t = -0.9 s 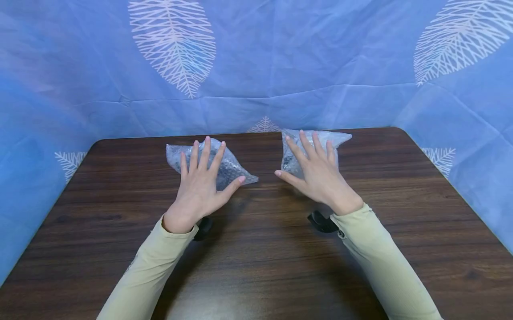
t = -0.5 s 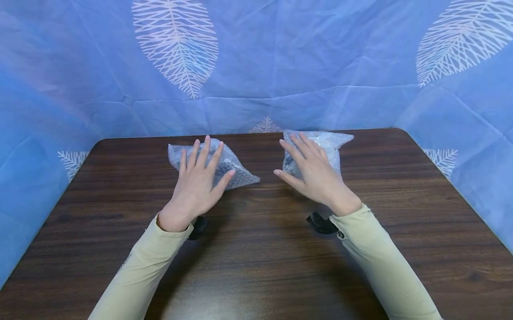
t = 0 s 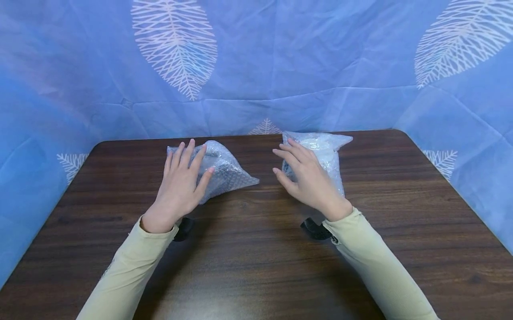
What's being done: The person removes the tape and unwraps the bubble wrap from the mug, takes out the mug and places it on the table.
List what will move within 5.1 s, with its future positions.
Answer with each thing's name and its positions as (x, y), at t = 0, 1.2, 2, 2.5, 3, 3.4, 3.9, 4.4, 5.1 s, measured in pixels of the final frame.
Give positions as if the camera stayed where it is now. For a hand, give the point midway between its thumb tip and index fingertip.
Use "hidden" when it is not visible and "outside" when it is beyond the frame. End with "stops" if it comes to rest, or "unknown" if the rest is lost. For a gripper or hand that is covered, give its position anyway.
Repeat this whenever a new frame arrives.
clear bubble wrap sheet: (216, 170) (217, 171) (228, 180) (235, 187) (239, 194) (241, 197) (245, 203) (250, 212) (251, 215)
left hand: (215, 159) (209, 160) (220, 172) (227, 181) (234, 188) (236, 193) (238, 197) (237, 202) (243, 205)
right hand: (281, 161) (274, 168) (265, 176) (260, 183) (263, 186) (265, 189) (269, 196) (274, 203) (278, 206)

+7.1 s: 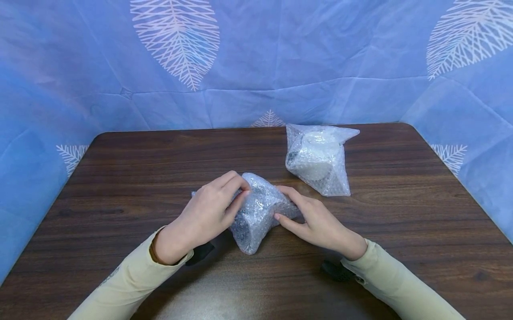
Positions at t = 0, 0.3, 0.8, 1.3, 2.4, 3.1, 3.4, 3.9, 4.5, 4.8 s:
clear bubble wrap sheet: (256, 212) (255, 211) (255, 210) (253, 210) (253, 210) (254, 211) (255, 213) (261, 222) (262, 231) (261, 234)
left hand: (255, 194) (251, 187) (248, 180) (240, 170) (235, 192) (238, 198) (238, 201) (231, 214) (226, 243) (226, 250)
right hand: (282, 202) (281, 203) (281, 204) (282, 204) (286, 202) (288, 194) (289, 192) (291, 192) (289, 185) (288, 183)

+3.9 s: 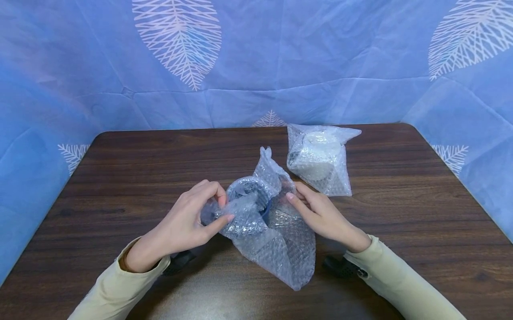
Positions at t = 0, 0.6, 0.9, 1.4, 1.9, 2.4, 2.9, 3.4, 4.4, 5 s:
clear bubble wrap sheet: (263, 222) (263, 231) (263, 234) (263, 235) (261, 235) (260, 234) (257, 232) (254, 229) stops
left hand: (233, 214) (227, 242) (227, 250) (225, 236) (225, 215) (225, 201) (210, 184) (198, 182) (201, 186) (201, 184)
right hand: (292, 192) (290, 185) (289, 183) (290, 181) (291, 190) (298, 192) (298, 192) (298, 192) (304, 193) (305, 192)

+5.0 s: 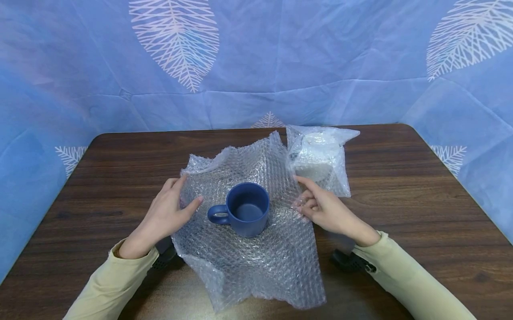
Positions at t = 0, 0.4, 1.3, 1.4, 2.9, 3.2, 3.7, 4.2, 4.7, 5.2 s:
blue mug: (248, 210) (248, 210) (248, 210) (248, 210) (248, 210) (250, 207) (249, 208) (249, 207) (238, 193) (215, 182)
left hand: (199, 186) (198, 187) (196, 194) (193, 192) (232, 207) (232, 210) (232, 214) (232, 214) (222, 203) (198, 194)

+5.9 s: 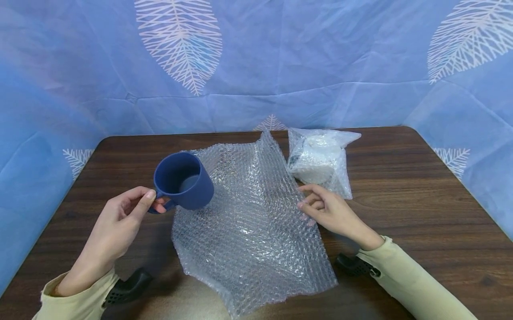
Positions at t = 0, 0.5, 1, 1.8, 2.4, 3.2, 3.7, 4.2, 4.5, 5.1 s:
blue mug: (184, 181) (153, 184) (140, 187) (154, 193) (158, 192) stops
left hand: (165, 196) (134, 202) (123, 203) (142, 205) (147, 203) (135, 196) (179, 174) (216, 175) (232, 176) (246, 174)
right hand: (304, 199) (304, 199) (304, 199) (304, 198) (303, 197) (308, 196) (311, 196) (316, 195) (319, 193) (326, 190)

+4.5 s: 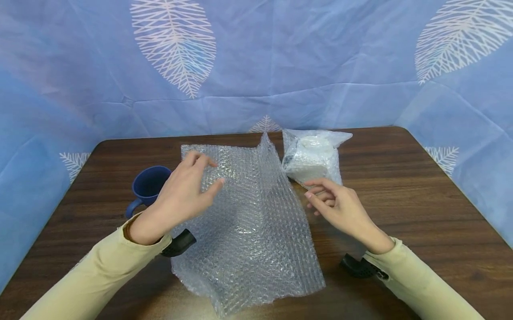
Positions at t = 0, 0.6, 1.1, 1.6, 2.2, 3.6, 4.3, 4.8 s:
bubble-wrapped white mug: (312, 160) (312, 160) (312, 160) (312, 160) (313, 160) (322, 174) (326, 185) (325, 185)
left hand: (225, 174) (238, 172) (259, 168) (279, 163) (295, 161) (305, 180) (313, 189) (315, 186)
right hand: (312, 192) (319, 188) (331, 180) (347, 176) (343, 169) (348, 179) (350, 190) (352, 186)

